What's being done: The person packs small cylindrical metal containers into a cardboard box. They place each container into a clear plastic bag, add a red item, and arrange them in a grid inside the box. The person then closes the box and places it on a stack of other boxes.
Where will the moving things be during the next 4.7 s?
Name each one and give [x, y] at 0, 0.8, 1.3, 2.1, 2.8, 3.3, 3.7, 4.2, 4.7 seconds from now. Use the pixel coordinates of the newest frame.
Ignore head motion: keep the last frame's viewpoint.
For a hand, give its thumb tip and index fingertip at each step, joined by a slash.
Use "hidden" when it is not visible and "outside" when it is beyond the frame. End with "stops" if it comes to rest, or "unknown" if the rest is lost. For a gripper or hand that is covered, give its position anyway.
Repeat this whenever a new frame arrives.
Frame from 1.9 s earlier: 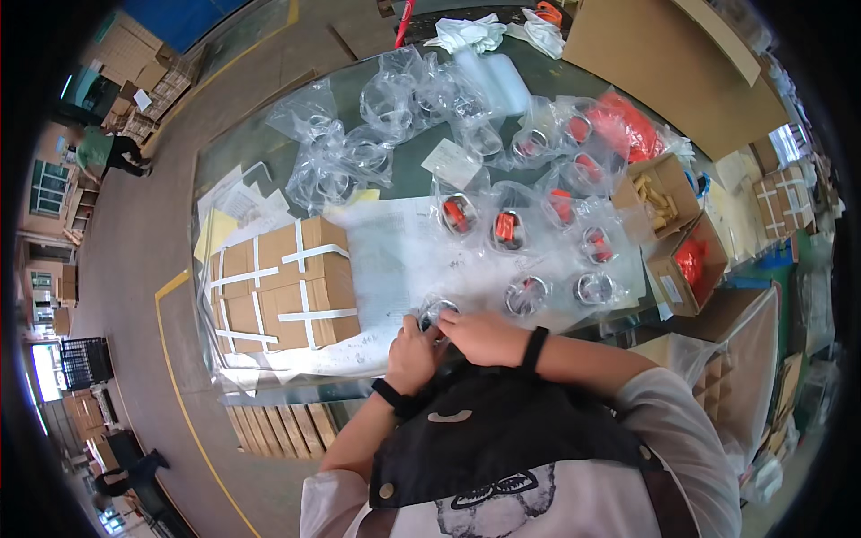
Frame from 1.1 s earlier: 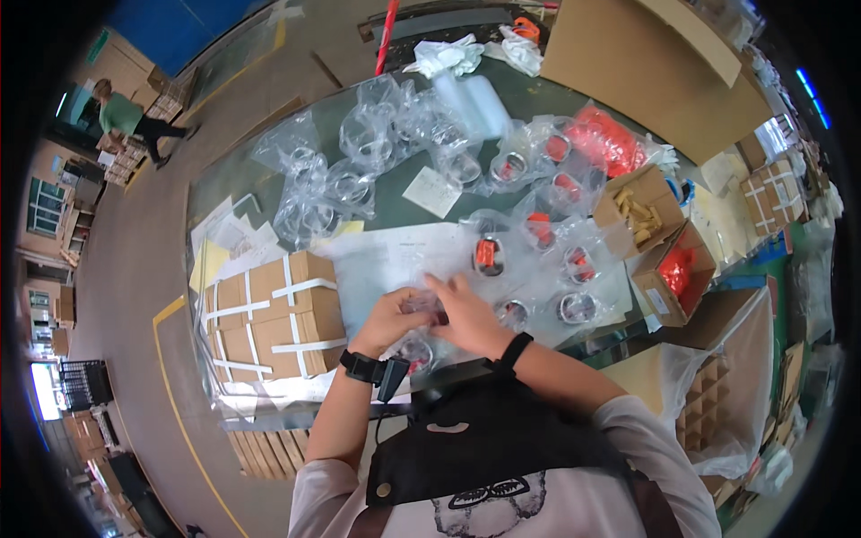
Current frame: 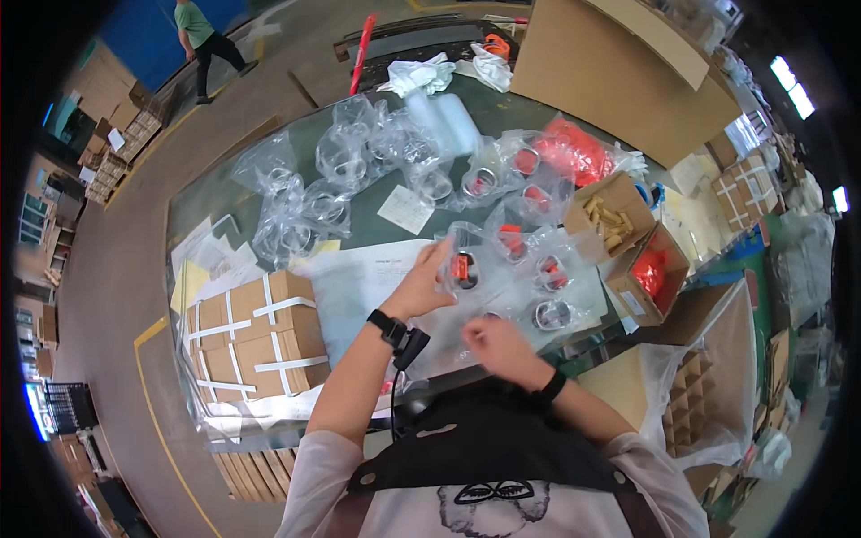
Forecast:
bagged metal container with red item: [463, 269] [464, 292] [427, 295] stops
bagged metal container with red item: [553, 273] [553, 273] [553, 273] [549, 273] [534, 261] [582, 279] stops
bagged metal container with red item: [537, 199] [537, 199] [537, 199] [537, 199] [537, 199] [537, 199] [537, 199] [539, 203] [523, 246]
left hand: [454, 282]/[450, 256] [468, 319]/[463, 301] [423, 315]/[419, 302] [530, 291]/[527, 283] [519, 279]/[512, 288] [488, 265]/[479, 256] [482, 258]/[473, 235] [502, 269]/[500, 242] [513, 274]/[517, 257]
right hand: [466, 350]/[462, 321] [483, 324]/[470, 305] [480, 340]/[473, 322] [572, 286]/[559, 272] [551, 266]/[545, 249] [515, 259]/[507, 241] [497, 277]/[494, 277] [531, 216]/[534, 211] [537, 267]/[528, 257]

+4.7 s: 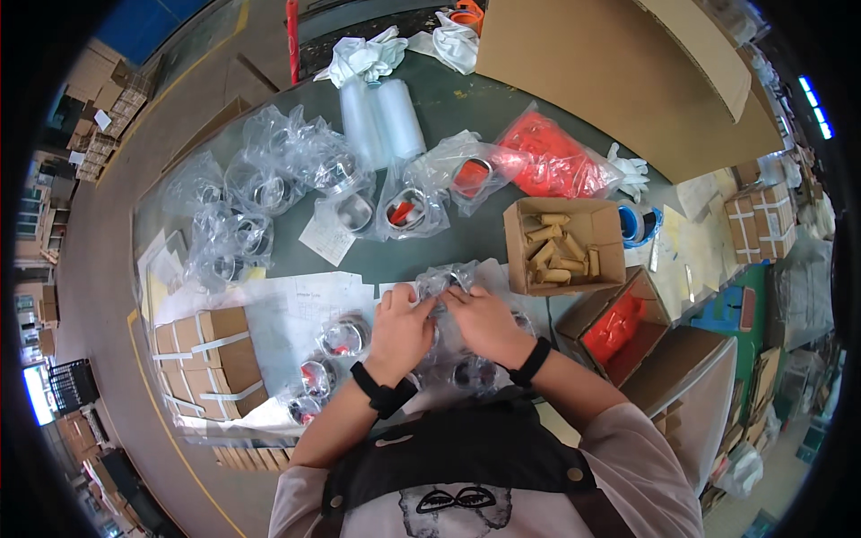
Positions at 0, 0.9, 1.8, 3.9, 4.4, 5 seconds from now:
bagged metal container with red item: [405, 210] [410, 253] [378, 275] [369, 271] stops
bagged metal container with red item: [472, 178] [472, 178] [472, 178] [457, 234] [460, 249] [534, 272]
left hand: [430, 320]/[435, 301] [399, 275]/[396, 258] [380, 293]/[368, 291] [436, 274]/[432, 262] [438, 280]/[442, 261] [409, 410]/[379, 371]
right hand: [460, 311]/[451, 298] [420, 260]/[421, 248] [463, 200]/[467, 197] [473, 265]/[456, 242] [461, 251]/[442, 239] [515, 327]/[520, 273]

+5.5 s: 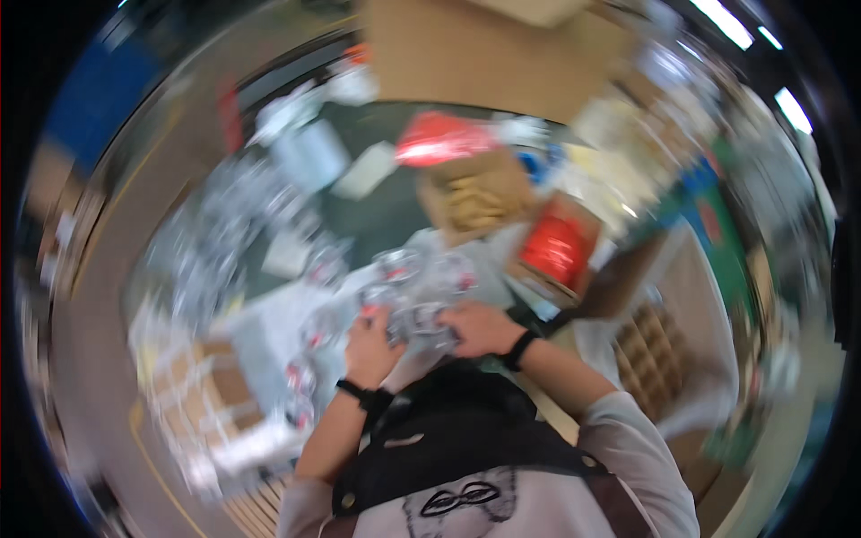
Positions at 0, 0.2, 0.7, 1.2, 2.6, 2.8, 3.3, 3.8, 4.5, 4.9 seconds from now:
bagged metal container with red item: [318, 331] [318, 331] [318, 331] [318, 331] [318, 331] [318, 331] [301, 332] [334, 285] [520, 317] [648, 333]
bagged metal container with red item: [390, 327] [402, 331] [453, 347] [609, 360] [620, 369] stops
bagged metal container with red item: [428, 320] [468, 337] [660, 321] [639, 304] stops
bagged metal container with red item: [457, 276] [457, 276] [457, 276] [457, 276] [457, 276] [457, 276] [461, 272] [423, 263] [684, 356] [638, 326]
bagged metal container with red item: [377, 303] [365, 289] [472, 308] [639, 339] [608, 346] stops
bagged metal container with red item: [397, 265] [397, 265] [397, 265] [397, 265] [397, 265] [397, 265] [397, 265] [399, 250] [699, 340] [665, 310]
bagged metal container with red item: [326, 265] [326, 265] [326, 265] [326, 265] [326, 265] [326, 265] [326, 265] [324, 262] [341, 258] [681, 301]
bagged metal container with red item: [444, 336] [464, 370] [650, 337] [619, 321] stops
left hand: [398, 344]/[381, 310] [376, 320]/[366, 293] [445, 342]/[437, 311] [621, 357]/[613, 341] [612, 416]/[612, 407] [550, 364]/[542, 354] [346, 319]/[304, 303] [368, 279]/[337, 255] [325, 262]/[328, 260] [648, 331]/[629, 311]
right hand: [456, 351]/[442, 325] [474, 390]/[476, 352] [653, 324]/[650, 328] [632, 327]/[640, 320] [636, 299]/[636, 301] [649, 301]/[648, 298] [474, 306]/[470, 271] [423, 283]/[418, 255] [687, 339]/[685, 342] [640, 313]/[651, 312]

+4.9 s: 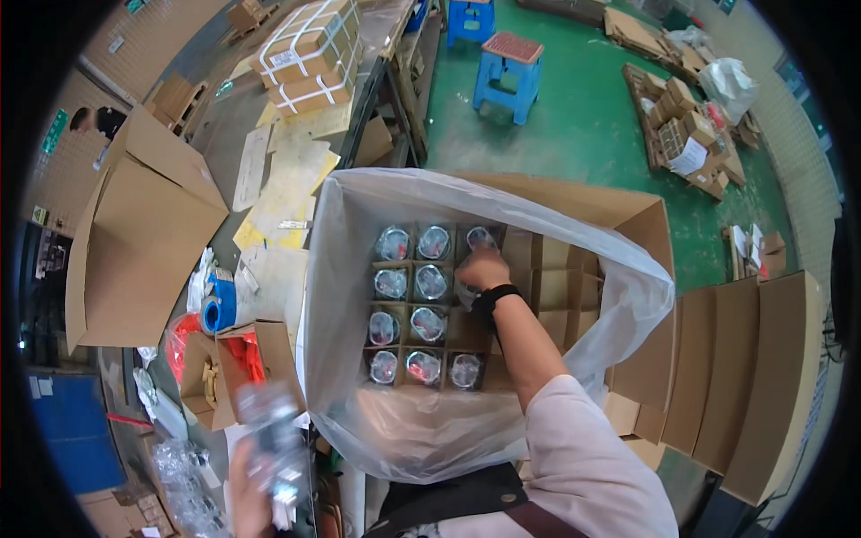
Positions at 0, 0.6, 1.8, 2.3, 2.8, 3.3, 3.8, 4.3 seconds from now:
bagged metal container with red item: outside outside outside outside outside outside [279, 536] [248, 508]
bagged metal container with red item: [259, 535] [259, 535] [259, 535] [259, 535] [259, 535] [268, 533] outside [538, 288]
bagged metal container with red item: [278, 460] [480, 322] [472, 327] stops
bagged metal container with red item: [266, 410] hidden [520, 243] stops
large translucent plastic box liner: [478, 320] [478, 320] [498, 329] [499, 328] [474, 334] stops
left hand: [271, 461]/[270, 435] [481, 349]/[472, 331] [494, 483]/[516, 483] [527, 502]/[531, 492] [289, 500]/[293, 497] [299, 537]/outside [272, 535]/[272, 529] [227, 494]/[248, 468]
right hand: [460, 270]/[483, 245] [583, 356]/[582, 339] [664, 356]/[714, 321] [682, 372]/[694, 359] [635, 510]/[667, 460] outside/[265, 521] outside/[283, 512] [521, 281]/[539, 271]

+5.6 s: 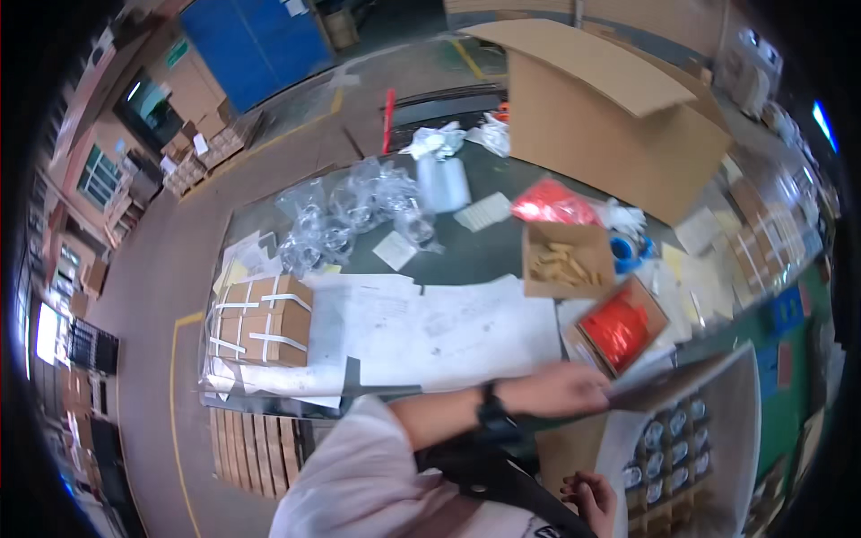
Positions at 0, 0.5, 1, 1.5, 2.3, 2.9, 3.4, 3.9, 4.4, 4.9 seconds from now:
metal container in clear bag: [418, 230] [401, 232] [430, 274] [430, 274] hidden hidden hidden hidden hidden hidden
metal container in clear bag: [336, 242] [298, 240] [343, 293] [343, 293] hidden hidden [385, 323] [430, 351] stops
metal container in clear bag: hidden [370, 211] [370, 211] [410, 254] hidden hidden [450, 291] [450, 291] [501, 326] [506, 349]
metal container in clear bag: hidden [323, 216] [323, 216] [350, 251] hidden hidden hidden hidden hidden hidden
metal container in clear bag: hidden [369, 206] [369, 206] [390, 231] hidden hidden [430, 266] stops
metal container in clear bag: hidden [285, 219] [285, 219] [285, 219] [304, 227] [354, 267] [361, 258] stops
metal container in clear bag: hidden hidden [289, 242] [289, 242] [315, 248] [343, 266] [375, 286] stops
left hand: [586, 406]/[591, 399] [329, 256]/[321, 242] [360, 269]/[355, 270] [364, 275]/[363, 267] [326, 264]/[326, 260] [339, 346]/[333, 340] [388, 332]/[360, 312] [400, 379]/[395, 349] [468, 338]/[472, 334] [417, 266]/[416, 261]
right hand: [583, 489]/[576, 480] [409, 243]/[405, 237] [416, 245]/[417, 234] [407, 244]/[408, 238] [317, 236]/[302, 231] [365, 290]/[367, 289] [398, 340]/[411, 339] [482, 346]/[482, 345] [534, 339]/[536, 338] [457, 278]/[461, 281]

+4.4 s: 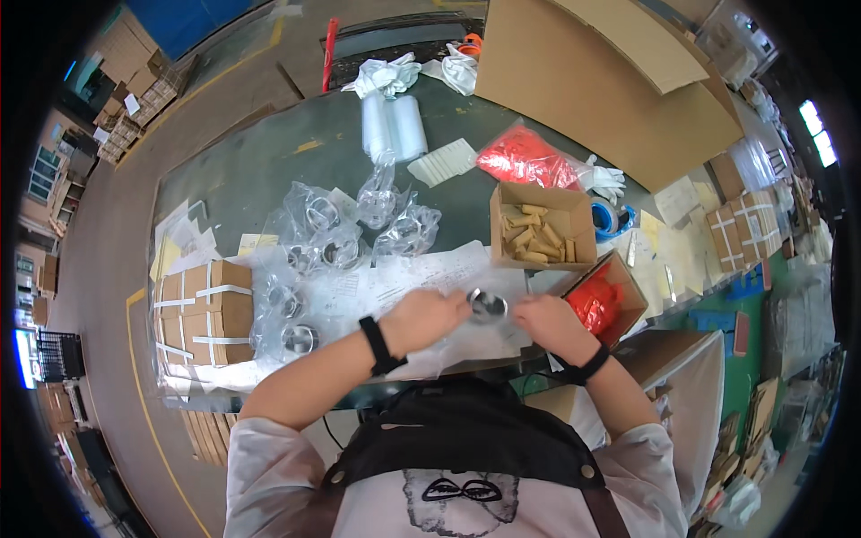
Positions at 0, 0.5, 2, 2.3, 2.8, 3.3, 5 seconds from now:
metal container in clear bag: [487, 305] [490, 330] stops
metal container in clear bag: [408, 233] [411, 226] hidden [451, 276] stops
metal container in clear bag: [320, 211] [320, 211] [320, 211] [320, 211] [364, 231] [297, 259] [366, 235]
metal container in clear bag: [342, 250] [342, 250] [354, 265] [374, 277] stops
left hand: [450, 318]/[454, 313] [389, 226]/[387, 220] [338, 310]/[340, 308] [295, 271]/[293, 258] [291, 246]/[286, 240] [267, 253]/[267, 256] [336, 374]/[320, 363]
right hand: [522, 322]/[523, 320] [437, 243]/[440, 245] [388, 270]/[393, 271] [348, 235]/[348, 235] [401, 186]/[403, 189] [338, 242]/[340, 244] [642, 382]/[631, 365]

